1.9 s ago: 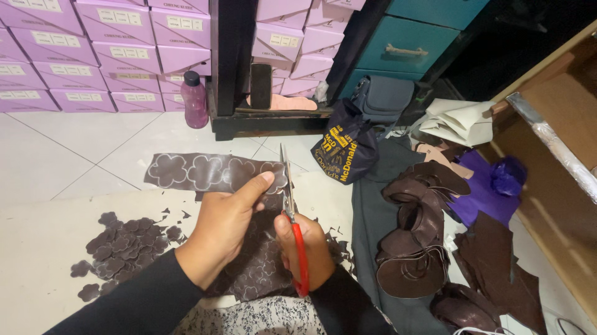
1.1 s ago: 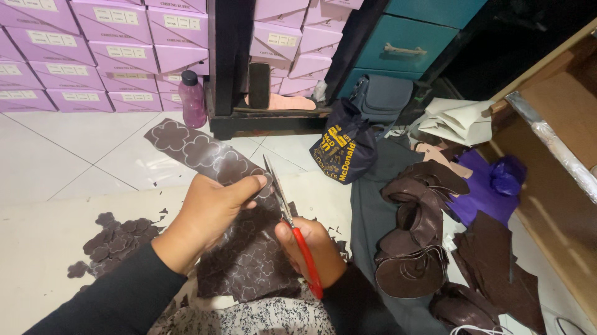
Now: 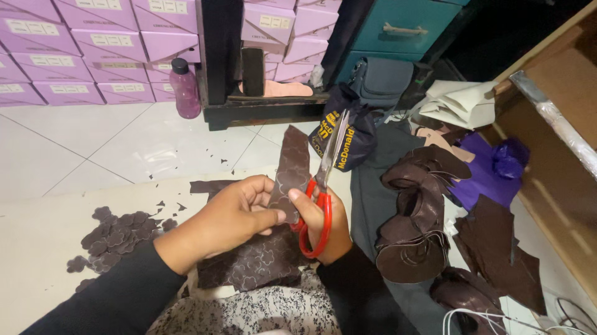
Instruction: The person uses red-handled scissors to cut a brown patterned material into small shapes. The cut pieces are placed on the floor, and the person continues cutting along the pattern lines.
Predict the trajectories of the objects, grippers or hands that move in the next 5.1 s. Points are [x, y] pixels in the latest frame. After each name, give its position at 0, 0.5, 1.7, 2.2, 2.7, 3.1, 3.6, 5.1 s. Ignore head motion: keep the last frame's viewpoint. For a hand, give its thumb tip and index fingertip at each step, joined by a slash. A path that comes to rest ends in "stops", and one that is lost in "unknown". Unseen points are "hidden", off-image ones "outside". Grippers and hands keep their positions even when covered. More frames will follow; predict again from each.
red-handled scissors: [321, 186] [280, 209] [278, 214] [277, 215] [280, 217] [280, 215] [280, 214] [280, 210]
brown flower-patterned strip: [293, 172] [243, 141] [241, 131] [241, 130] [245, 145] [247, 145] [252, 144] [236, 145]
left hand: [282, 212]/[285, 200] [249, 163]/[246, 151] [249, 166]/[247, 152] [243, 169]/[245, 152] [240, 174]/[233, 147] [241, 176]/[233, 152] [246, 174]/[247, 166] [254, 170]/[250, 164]
right hand: [294, 195]/[292, 194] [265, 218]/[268, 230] [263, 215]/[267, 229] [264, 222]/[274, 235] [268, 226]/[282, 239] [267, 227]/[279, 238] [270, 223]/[277, 235] [267, 212]/[270, 231]

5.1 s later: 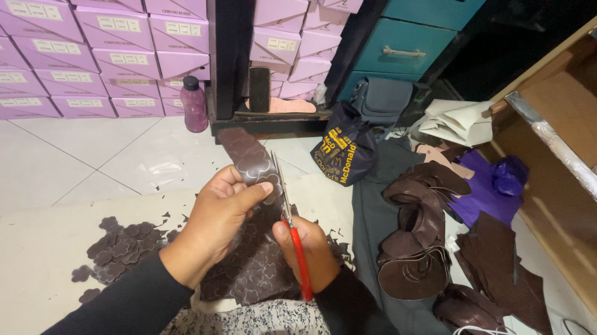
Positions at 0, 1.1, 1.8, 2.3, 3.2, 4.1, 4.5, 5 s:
red-handled scissors: [290, 223] [290, 228] [291, 229] [291, 233] [296, 231] [297, 231] [299, 233] [295, 236]
brown flower-patterned strip: [251, 161] [253, 150] [256, 150] [255, 152] [281, 167] [291, 174] [295, 173] [288, 185]
left hand: [267, 185]/[263, 179] [263, 190]/[265, 162] [267, 190]/[269, 164] [262, 194]/[265, 158] [268, 194]/[270, 198] [275, 195]/[280, 198] [274, 195]/[281, 197] [269, 200]/[271, 207]
right hand: [277, 225]/[280, 244] [287, 232]/[282, 252] [279, 230]/[284, 248] [279, 236]/[293, 254] [284, 237]/[289, 250] [288, 239]/[289, 250] [289, 238]/[293, 254] [285, 245]/[294, 258]

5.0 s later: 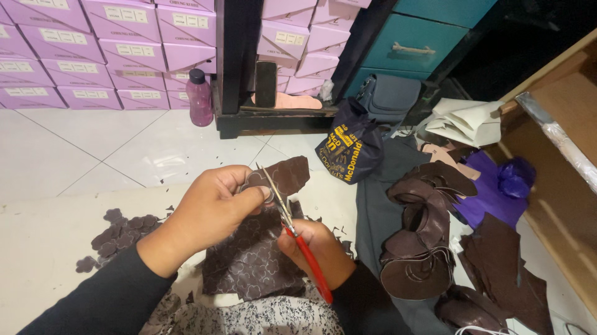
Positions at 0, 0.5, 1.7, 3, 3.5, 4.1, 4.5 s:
brown flower-patterned strip: [285, 177] [288, 179] [284, 177] [293, 164] [296, 171] [293, 158] [283, 169]
left hand: [265, 191]/[267, 198] [269, 195]/[267, 205] [266, 192]/[268, 201] [269, 187]/[270, 184] [270, 189]/[268, 187] [274, 183]/[269, 181] [269, 181]/[271, 180]
right hand: [280, 236]/[289, 251] [280, 234]/[288, 249] [279, 235]/[288, 243] [284, 230]/[282, 242] stops

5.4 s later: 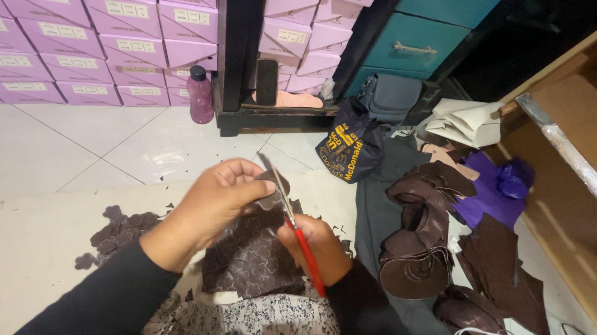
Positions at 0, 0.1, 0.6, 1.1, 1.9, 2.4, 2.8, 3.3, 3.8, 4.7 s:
brown flower-patterned strip: [277, 182] [283, 176] [277, 184] [286, 170] [282, 171] [280, 184] [287, 182] [286, 185] [289, 184] [286, 190]
small brown flower cutout: hidden hidden hidden hidden hidden [271, 169] [266, 178] [256, 187] [261, 181] [264, 183]
left hand: [268, 182]/[267, 181] [272, 180]/[273, 184] [267, 182]/[266, 191] [267, 181]/[267, 190] [256, 187]/[250, 197] [273, 180]/[281, 176] [271, 185]/[278, 186] [258, 188]/[266, 195] [264, 183]/[271, 187] [264, 185]/[270, 192]

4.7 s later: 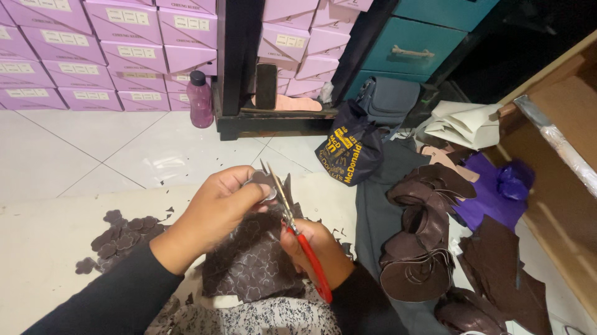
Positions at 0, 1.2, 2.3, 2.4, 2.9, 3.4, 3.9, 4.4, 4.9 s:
red-handled scissors: [293, 226] [297, 223] [293, 224] [294, 224] [294, 228] [327, 207] [313, 197] [308, 189] [307, 191]
brown flower-patterned strip: [286, 193] hidden hidden hidden hidden hidden [285, 211] [279, 206] [254, 190]
small brown flower cutout: [264, 186] [273, 192] [271, 194] [270, 195] [260, 196] [254, 195] hidden hidden hidden
left hand: [264, 188]/[271, 195] [275, 187]/[274, 185] [273, 181]/[272, 183] [269, 181]/[271, 187] [262, 184]/[262, 193] [255, 180]/[261, 187] [209, 189]/[198, 191] [234, 191]/[228, 206] [248, 174]/[260, 172]
right hand: [286, 234]/[286, 248] [286, 229]/[288, 242] [286, 227]/[287, 252] [287, 227]/[289, 251] [286, 233]/[296, 259] [295, 215]/[304, 217] [289, 207]/[294, 200] stops

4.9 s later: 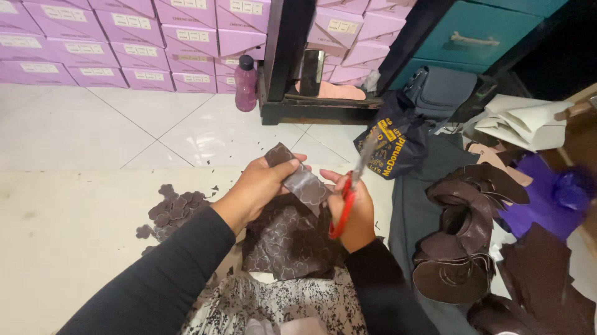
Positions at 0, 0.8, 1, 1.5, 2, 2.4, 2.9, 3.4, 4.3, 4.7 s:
red-handled scissors: [352, 183] [353, 184] [354, 181] [353, 179] [358, 180] [359, 180] [347, 178] [340, 190] [319, 201] [314, 199]
brown flower-patterned strip: [298, 178] [302, 175] [303, 168] [281, 161] [294, 167] [307, 184] [312, 188] [291, 191] [296, 183] [292, 182]
left hand: [294, 162]/[305, 160] [314, 186]/[320, 186] [311, 179]/[305, 193] [294, 172]/[297, 179] [305, 180]/[305, 192] [303, 184]/[271, 135] [311, 197]/[303, 194] [298, 179]/[300, 178] [304, 164]/[300, 165] [301, 164]/[297, 164]
right hand: [331, 197]/[337, 189] [326, 186]/[337, 183] [327, 181]/[338, 180] [325, 182]/[330, 186] [325, 181]/[336, 181] [332, 190]/[343, 186] [324, 193]/[331, 188] [316, 198]/[322, 195] [302, 212]/[307, 216] [299, 211]/[305, 216]

